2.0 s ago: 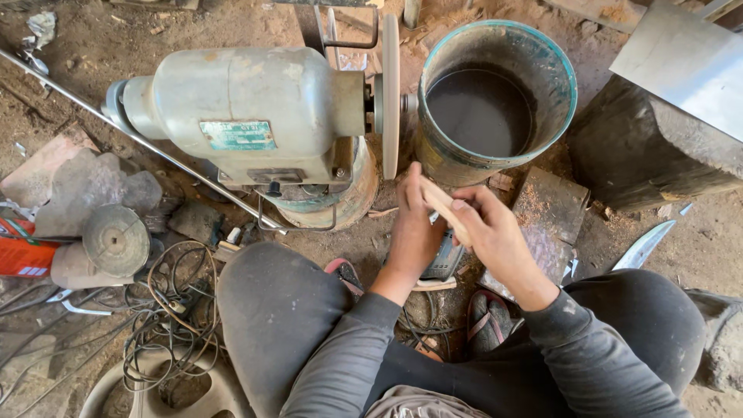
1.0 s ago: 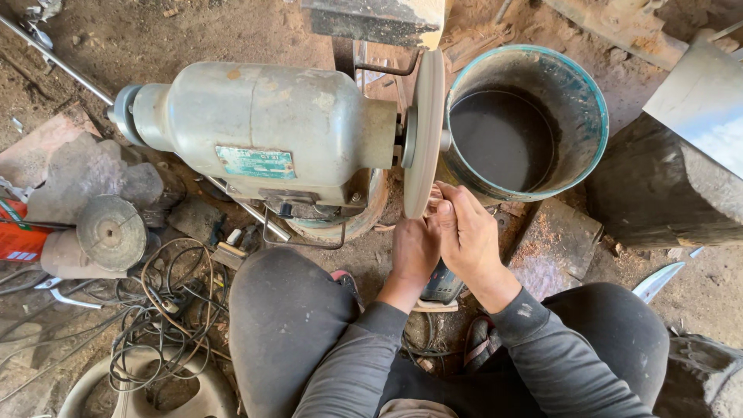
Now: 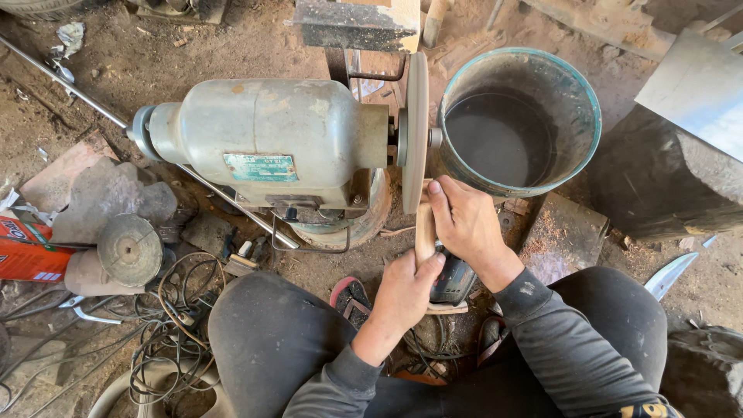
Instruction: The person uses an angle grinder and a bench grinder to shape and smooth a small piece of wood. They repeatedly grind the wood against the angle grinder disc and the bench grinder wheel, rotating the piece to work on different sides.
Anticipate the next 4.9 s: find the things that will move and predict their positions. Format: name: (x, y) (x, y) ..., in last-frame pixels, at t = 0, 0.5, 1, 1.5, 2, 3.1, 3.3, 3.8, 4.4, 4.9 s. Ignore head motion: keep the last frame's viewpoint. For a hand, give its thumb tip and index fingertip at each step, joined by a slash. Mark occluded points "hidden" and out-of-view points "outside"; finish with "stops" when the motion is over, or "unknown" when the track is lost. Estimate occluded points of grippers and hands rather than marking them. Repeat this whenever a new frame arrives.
small curved wooden handle piece: (425, 229) (442, 240) (426, 225) (419, 217) (421, 223) (429, 206) (428, 197) (424, 180) (485, 226) (428, 236)
left hand: (438, 257)/(433, 269) (442, 267)/(429, 264) (417, 217)/(407, 217) (432, 219)/(429, 219) (445, 244)/(447, 247) (452, 231)/(445, 244) (446, 227)/(443, 247) (448, 214)/(438, 222) (488, 272)/(474, 262) (448, 261)/(434, 249)
right hand: (435, 186)/(438, 199) (459, 222)/(454, 207) (448, 231)/(441, 214) (429, 211)/(429, 191) (425, 199)/(428, 190) (430, 156)/(431, 162) (430, 148)/(429, 152) (428, 134)/(434, 146) (514, 188)/(490, 174) (440, 223)/(436, 195)

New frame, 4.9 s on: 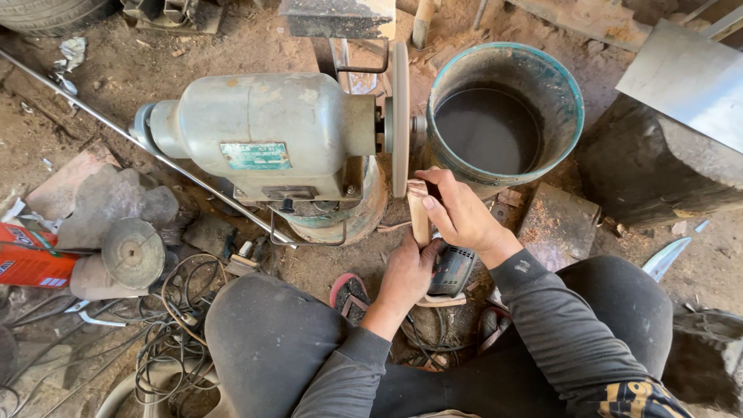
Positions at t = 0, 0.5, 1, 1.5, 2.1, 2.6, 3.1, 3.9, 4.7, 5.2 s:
small curved wooden handle piece: (419, 215) (422, 209) (421, 191) (417, 170) (418, 161) (464, 164) (512, 234) (514, 251) (458, 178) (416, 160)
left hand: (440, 239)/(426, 231) (445, 241)/(439, 243) (439, 224)/(444, 226) (421, 207)/(435, 204) (424, 194)/(437, 195) (468, 218)/(466, 209) (493, 240)/(502, 222) (516, 284)/(508, 242) (472, 221)/(456, 214) (431, 182)/(427, 188)
right hand: (428, 199)/(424, 173) (419, 166)/(417, 161) (419, 140)/(421, 148) (417, 128)/(426, 135) (421, 118)/(430, 129) (491, 126)/(473, 123) (539, 283)/(551, 240) (542, 240)/(520, 222) (470, 148)/(466, 132) (425, 127)/(423, 122)

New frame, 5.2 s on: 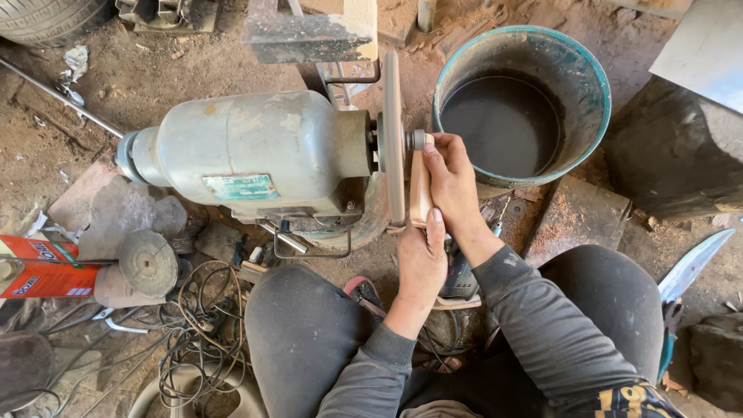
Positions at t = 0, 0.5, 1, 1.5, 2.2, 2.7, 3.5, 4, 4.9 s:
small curved wooden handle piece: (420, 185) (414, 196) (441, 251) (463, 267) (416, 202) (416, 199) (512, 296) (461, 255) (427, 220)
left hand: (436, 212)/(433, 213) (433, 222)/(441, 228) (468, 285)/(463, 275) (492, 317)/(475, 300) (443, 235)/(439, 228) (442, 226)/(437, 216) (469, 294)/(481, 255) (458, 250)/(449, 239) (432, 218)/(427, 212)
right hand: (430, 147)/(429, 140) (417, 154)/(421, 142) (443, 219)/(435, 193) (474, 235)/(465, 210) (418, 163)/(416, 153) (416, 156)/(413, 145) (507, 253)/(488, 253) (498, 263)/(476, 247) (429, 221)/(424, 198)

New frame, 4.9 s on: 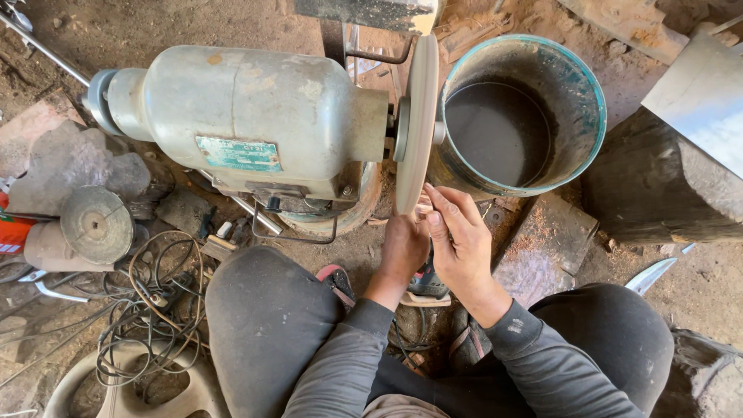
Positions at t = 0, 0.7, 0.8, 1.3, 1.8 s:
small curved wooden handle piece: (423, 210) (421, 217) (421, 220) (424, 229) (431, 223)
left hand: (425, 210)/(421, 203) (442, 241)/(437, 218) (441, 249)/(436, 237) (437, 270)/(434, 269) (440, 263)/(432, 265)
right hand: (430, 211)/(428, 187) (433, 203)/(426, 182) (435, 202)/(428, 182) (435, 191)/(433, 186) (454, 200)/(442, 184)

